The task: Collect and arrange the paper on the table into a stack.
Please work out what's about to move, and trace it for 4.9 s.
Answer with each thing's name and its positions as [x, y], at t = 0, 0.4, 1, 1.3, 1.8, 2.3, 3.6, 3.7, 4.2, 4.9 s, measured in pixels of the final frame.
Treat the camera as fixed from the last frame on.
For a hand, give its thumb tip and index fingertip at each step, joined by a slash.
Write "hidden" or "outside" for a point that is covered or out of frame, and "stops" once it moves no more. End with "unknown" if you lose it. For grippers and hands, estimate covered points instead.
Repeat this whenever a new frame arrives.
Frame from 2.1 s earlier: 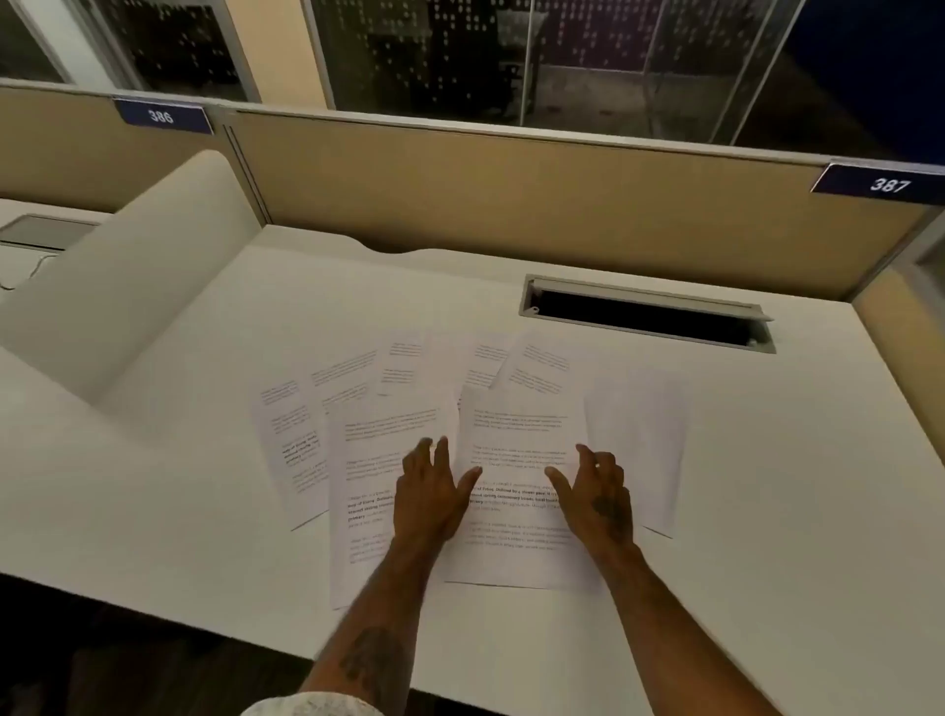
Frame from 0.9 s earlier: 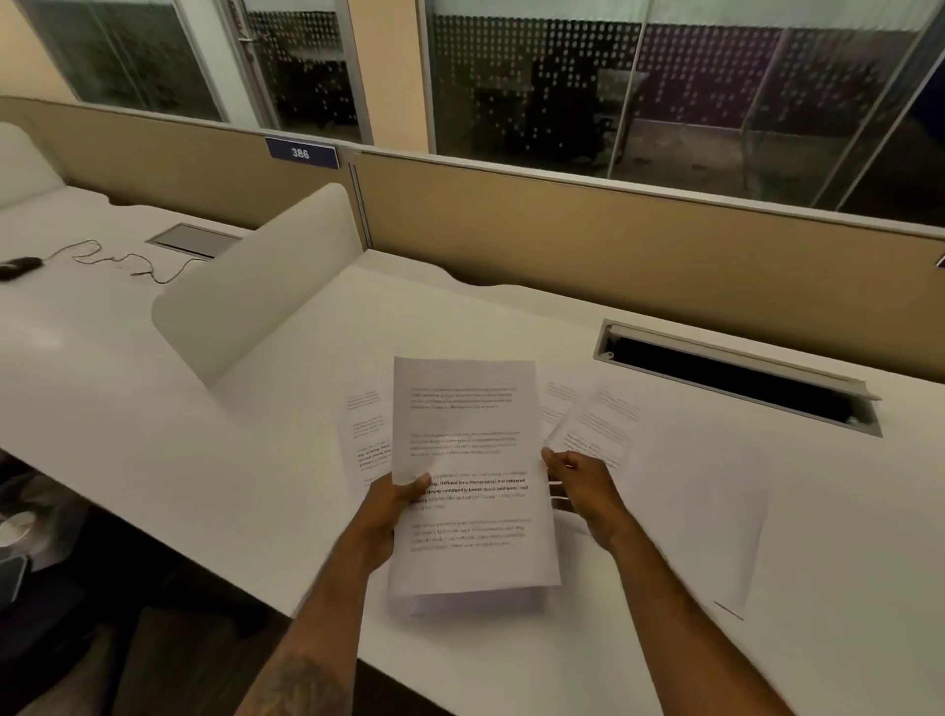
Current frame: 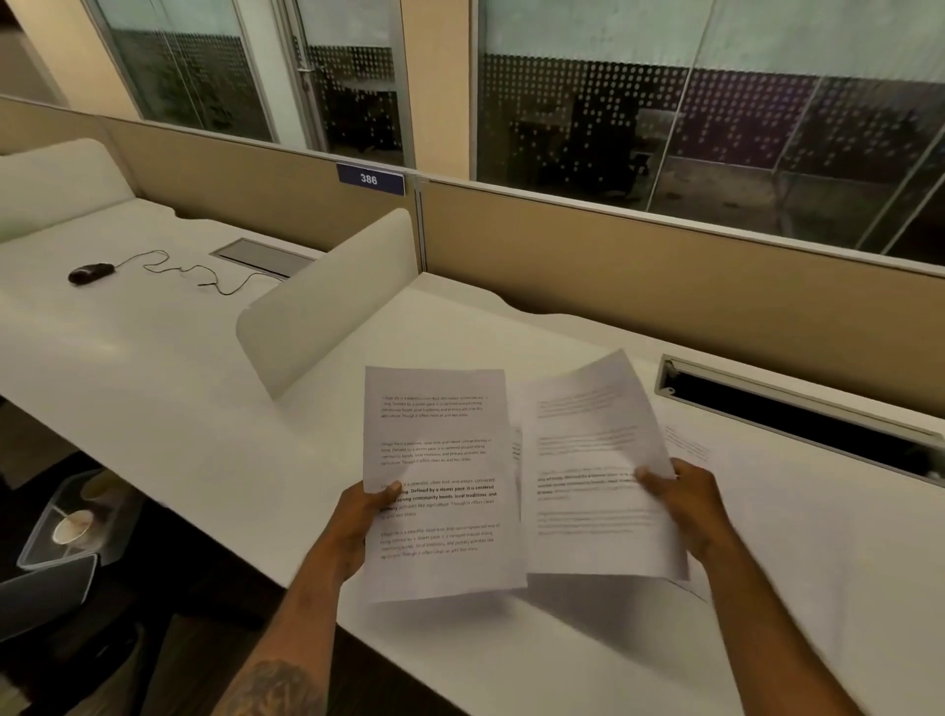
stack of printed paper: [442, 484] [449, 473] [527, 492] [551, 489] [551, 491] [534, 477] [510, 450] [507, 447] [510, 438] [538, 444]
printed paper sheet: [598, 472] [561, 469] [532, 487] [550, 489] [550, 490] [533, 476] [508, 451] [505, 448] [509, 439] hidden
printed paper sheet with blank back: [775, 561] [775, 561] [775, 561] [775, 561] [790, 540] [793, 560] [678, 504] [678, 503] [706, 439] [550, 451]
left hand: [404, 489]/[407, 481] [436, 478]/[441, 469] [490, 490]/[490, 476] [511, 493]/[513, 479] [512, 492]/[513, 477] [496, 481]/[498, 468] [474, 456]/[480, 445] [472, 454]/[477, 444] [471, 441]/[474, 433] [478, 419]/[497, 430]
right hand: [633, 476]/[642, 471] [597, 470]/[596, 472] [586, 477]/[598, 476] [766, 598]/[812, 631] [839, 581]/[859, 583] [705, 592]/[701, 574] [697, 524]/[737, 544] [695, 526]/[739, 539] [742, 438]/[745, 428] [592, 434]/[591, 422]

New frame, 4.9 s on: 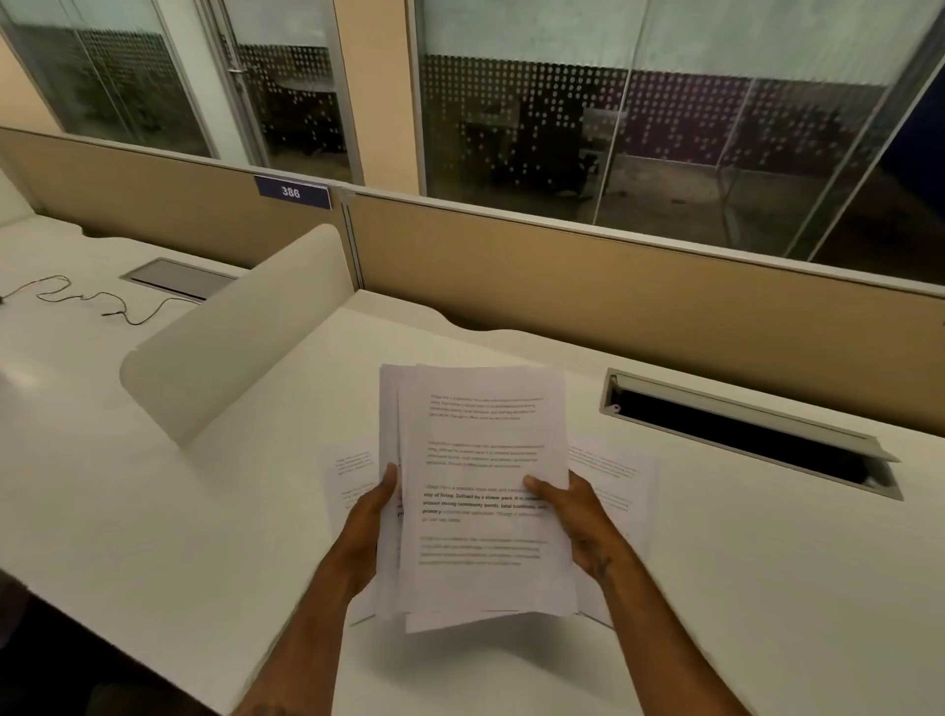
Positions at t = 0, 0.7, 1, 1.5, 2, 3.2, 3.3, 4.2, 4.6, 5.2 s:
stack of printed paper: [465, 495] [421, 489] [418, 489] [414, 490] [447, 497] [358, 476] [359, 479] [339, 465] [318, 464] [332, 455]
printed paper sheet with blank back: [484, 495] [429, 488] [427, 489] hidden hidden hidden hidden hidden hidden hidden
printed paper sheet: hidden [587, 526] [600, 501] [518, 471] [454, 493] [367, 469] [368, 474] [344, 461] [325, 460] [338, 450]
printed paper sheet with blank back: hidden hidden hidden hidden [585, 510] [592, 506] [596, 540] [551, 499] [490, 497] [517, 411]
left hand: [397, 471]/[423, 478] [380, 498]/[384, 489] [376, 497]/[381, 488] [394, 497]/[397, 487] [404, 506]/[403, 498] [310, 491]/[317, 483] [308, 495]/[317, 485] [288, 487]/[298, 479] [265, 485]/[275, 478] [280, 472]/[290, 466]
right hand: [523, 479]/[525, 461] [605, 552]/[644, 557] [635, 503]/[645, 512] [555, 483]/[557, 481] [508, 483]/[519, 486] [568, 536]/[575, 538] [544, 620]/[543, 602] [572, 513]/[582, 509] [515, 513]/[557, 510] [541, 417]/[555, 402]

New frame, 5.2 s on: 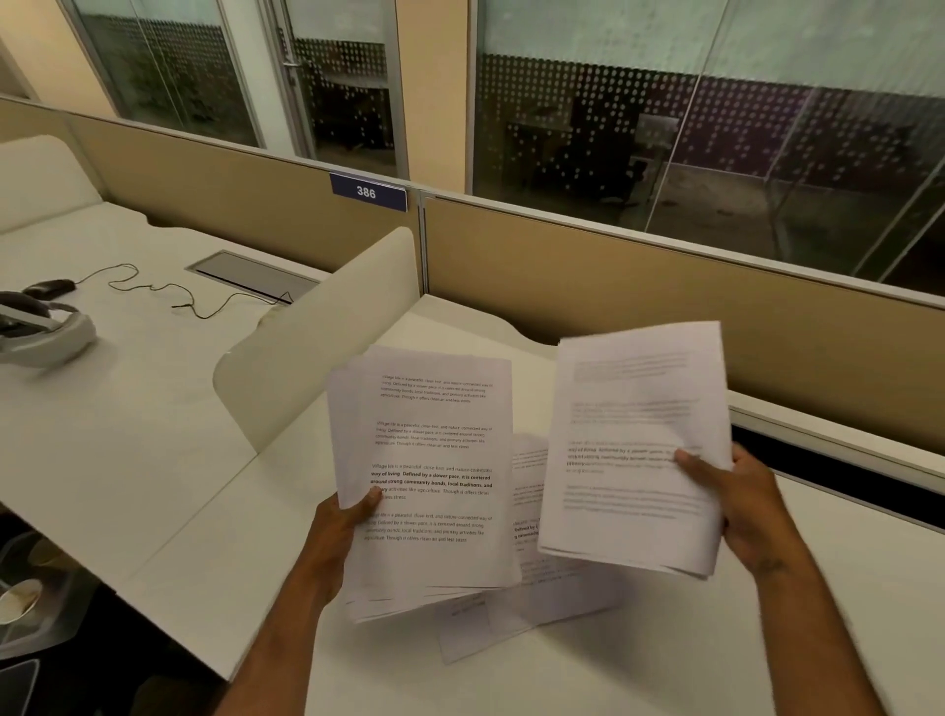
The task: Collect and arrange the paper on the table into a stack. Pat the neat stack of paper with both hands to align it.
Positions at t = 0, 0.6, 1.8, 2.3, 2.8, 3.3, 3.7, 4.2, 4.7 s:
stack of printed paper: [430, 478] [443, 505] [320, 520] [345, 508] [404, 516] [571, 567] [661, 559] [743, 608] [734, 613]
printed paper sheet with blank back: [638, 447] [451, 493] [325, 513] [348, 503] hidden hidden hidden hidden hidden
few printed paper sheets: [529, 554] [529, 554] [482, 556] [507, 507] [514, 534] [649, 637] hidden hidden hidden
left hand: [380, 493]/[386, 486] [372, 495]/[399, 497] [270, 561]/[276, 543] [296, 544]/[302, 530] [387, 532]/[393, 516] [505, 548]/[515, 544] [595, 548]/[590, 538] [677, 580]/[660, 545] [686, 599]/[675, 568]
right hand: [673, 458]/[682, 441] [492, 503]/[504, 477] [517, 543]/[555, 520] [548, 502]/[554, 486] [566, 518]/[558, 498] [613, 588]/[614, 543] [723, 567]/[709, 533] [832, 584]/[810, 554] [785, 592]/[785, 574]

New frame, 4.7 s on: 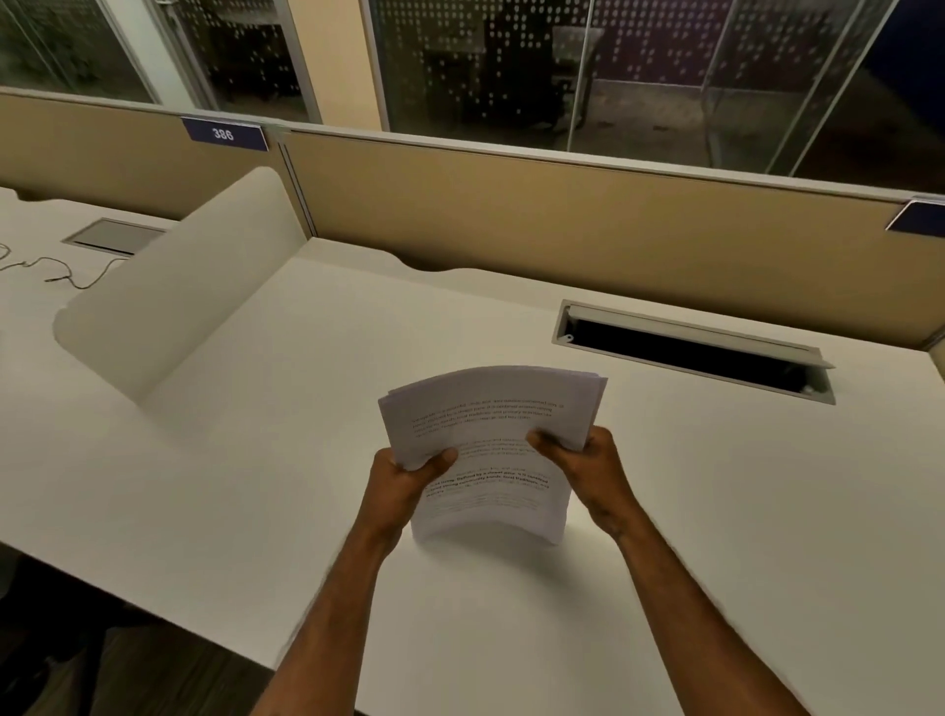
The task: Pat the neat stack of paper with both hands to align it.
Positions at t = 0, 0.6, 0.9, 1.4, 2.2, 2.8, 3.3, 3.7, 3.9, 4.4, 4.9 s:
stack of printed paper: [492, 455] [467, 422] [473, 383] [509, 438] [512, 461] [518, 356] [511, 415] [508, 448] [510, 442] [462, 372] [508, 404]
left hand: [454, 451]/[452, 429] [425, 416]/[428, 399] [432, 407]/[423, 383] [427, 415]/[425, 397] [432, 475]/[432, 467] [457, 435]/[449, 415] [458, 404]/[442, 362] [467, 448]/[467, 435] [465, 450]/[468, 436] [439, 411]/[434, 384] [381, 407]/[376, 389]
right hand: [529, 431]/[532, 418] [558, 469]/[548, 462] [558, 466]/[555, 433] [590, 428]/[582, 408] [572, 470]/[572, 452] [565, 407]/[574, 370] [570, 410]/[563, 401] [550, 443]/[542, 432] [553, 444]/[544, 430] [566, 478]/[565, 436] [601, 421]/[594, 402]

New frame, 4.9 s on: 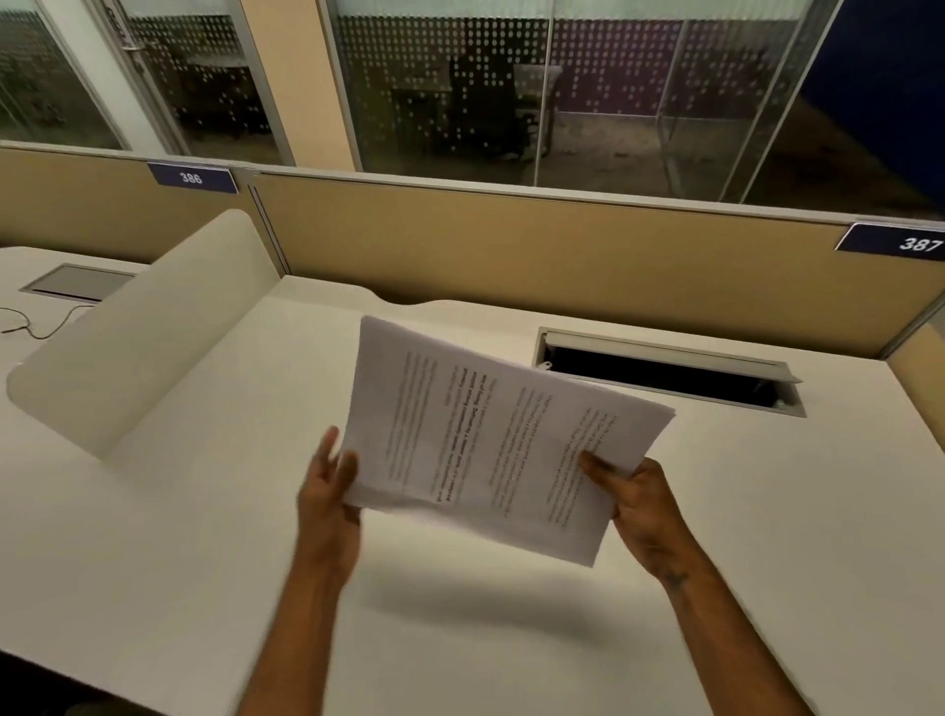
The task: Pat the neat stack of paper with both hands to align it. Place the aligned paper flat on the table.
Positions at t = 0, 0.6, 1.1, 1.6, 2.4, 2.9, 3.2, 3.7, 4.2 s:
stack of printed paper: [490, 443] [488, 500] [484, 483] [493, 424] [489, 477] [477, 413] [469, 379] [469, 366] [469, 365]
left hand: [360, 454]/[355, 433] [422, 510]/[421, 502] [413, 495]/[411, 476] [431, 503]/[424, 477] [427, 499]/[438, 488] [412, 437]/[422, 453] [412, 388]/[415, 401] [410, 375]/[417, 379] [408, 374]/[412, 375]
right hand: [584, 456]/[576, 436] [559, 506]/[555, 493] [572, 488]/[578, 454] [544, 451]/[537, 430] [537, 503]/[527, 492] [527, 436]/[514, 447] [511, 389]/[500, 404] [516, 387]/[516, 393] [517, 386]/[517, 394]

